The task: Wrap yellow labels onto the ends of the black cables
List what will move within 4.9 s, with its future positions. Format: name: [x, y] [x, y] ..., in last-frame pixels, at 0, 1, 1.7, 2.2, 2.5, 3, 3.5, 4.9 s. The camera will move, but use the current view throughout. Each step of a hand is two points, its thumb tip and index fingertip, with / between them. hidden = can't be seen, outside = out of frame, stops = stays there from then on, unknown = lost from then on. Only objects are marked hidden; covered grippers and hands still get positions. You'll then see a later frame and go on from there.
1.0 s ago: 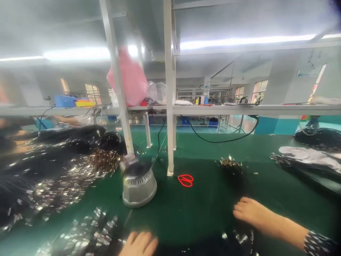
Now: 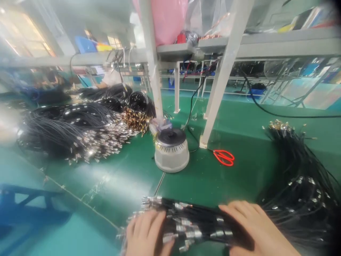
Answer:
large bundle of black cables: [272, 217] [263, 232] [268, 227] stops
small bunch of black cables: hidden hidden hidden hidden hidden hidden [215, 199] [190, 252]
left hand: [163, 230]/[164, 212] [138, 227]/[129, 208] [152, 226]/[154, 215] [154, 225]/[156, 218] [151, 226]/[155, 219] stops
right hand: [229, 243]/[218, 208] [202, 221]/[194, 208] [218, 218]/[218, 218] [221, 212]/[222, 216] [184, 221]/[182, 219] [208, 210]/[207, 206] [213, 206]/[214, 215] [208, 236]/[197, 238]

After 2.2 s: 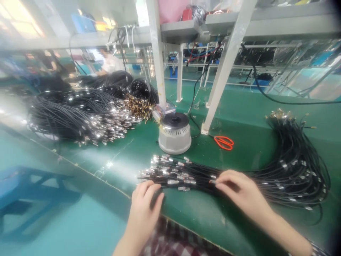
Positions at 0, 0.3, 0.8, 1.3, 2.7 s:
small bunch of black cables: hidden hidden hidden [215, 171] [191, 212]
right hand: [219, 183]/[219, 186] [186, 188]/[185, 186] [207, 181]/[206, 178] [213, 175]/[212, 183] [206, 202]/[196, 203]

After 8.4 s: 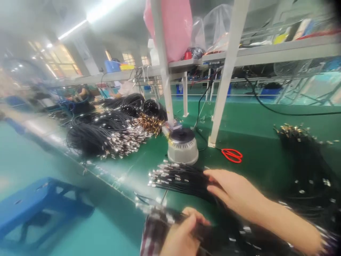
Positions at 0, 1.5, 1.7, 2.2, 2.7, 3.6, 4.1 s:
small bunch of black cables: [194, 228] [179, 218] [177, 217] [189, 218] [192, 214] [206, 207] [202, 203]
left hand: [198, 216]/[201, 211] [182, 207]/[182, 194] [189, 212]/[189, 199] [204, 217]/[205, 219] [194, 209]/[199, 207] [206, 201]/[218, 201] [223, 208]/[220, 198]
right hand: [210, 188]/[203, 177] outside/[200, 243] [207, 221]/[202, 220] [200, 179]/[196, 186] [212, 135]/[208, 146] [210, 153]/[201, 160] [207, 173]/[205, 178]

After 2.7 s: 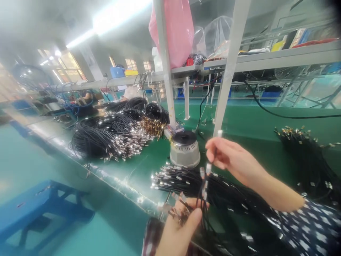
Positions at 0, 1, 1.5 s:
small bunch of black cables: [198, 213] [212, 204] [208, 201]
left hand: [200, 208]/[204, 207] [211, 200]/[223, 200] [228, 206]/[224, 198]
right hand: [216, 137]/[212, 147] [215, 153]/[207, 159] [212, 173]/[210, 178]

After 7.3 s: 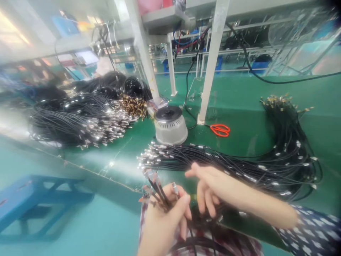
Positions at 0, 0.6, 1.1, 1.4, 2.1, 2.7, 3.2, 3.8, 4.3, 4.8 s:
small bunch of black cables: [168, 205] [167, 208] [170, 213] [170, 214] [168, 212] [165, 206] [163, 206] [165, 205] [166, 206] [169, 199]
yellow label: [194, 197] [190, 190] [188, 193] [187, 194] [185, 193] [183, 193] [182, 191] [182, 192] [183, 200] hidden
left hand: [189, 192]/[186, 203] [183, 194]/[179, 184] [186, 199]/[186, 183] [186, 199]/[186, 183] [185, 193]/[187, 185] [186, 196]/[182, 202] [185, 197]/[181, 204] [187, 197]/[184, 200] [188, 208]/[185, 211] [191, 198]/[190, 200]
right hand: [190, 168]/[187, 191] [190, 191]/[198, 186] [188, 195]/[199, 188] [188, 194]/[199, 188] [186, 192]/[198, 187] [188, 183]/[195, 181] [185, 187]/[198, 181] [184, 188]/[200, 183] [183, 200]/[189, 183] [175, 177]/[176, 177]

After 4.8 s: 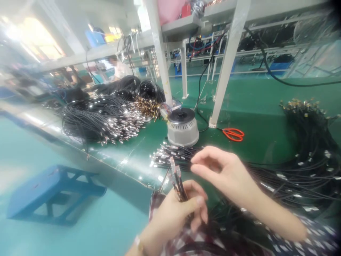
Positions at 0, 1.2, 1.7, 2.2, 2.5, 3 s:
small bunch of black cables: [182, 196] hidden hidden [168, 192] [175, 193] [176, 201]
yellow label: hidden [165, 123] [165, 120] [183, 146] [208, 184] [208, 168]
right hand: [190, 175]/[191, 175] [168, 127]/[167, 130] [165, 121]/[163, 123] [182, 143]/[181, 154] [203, 167]/[210, 202] [204, 179]/[207, 189]

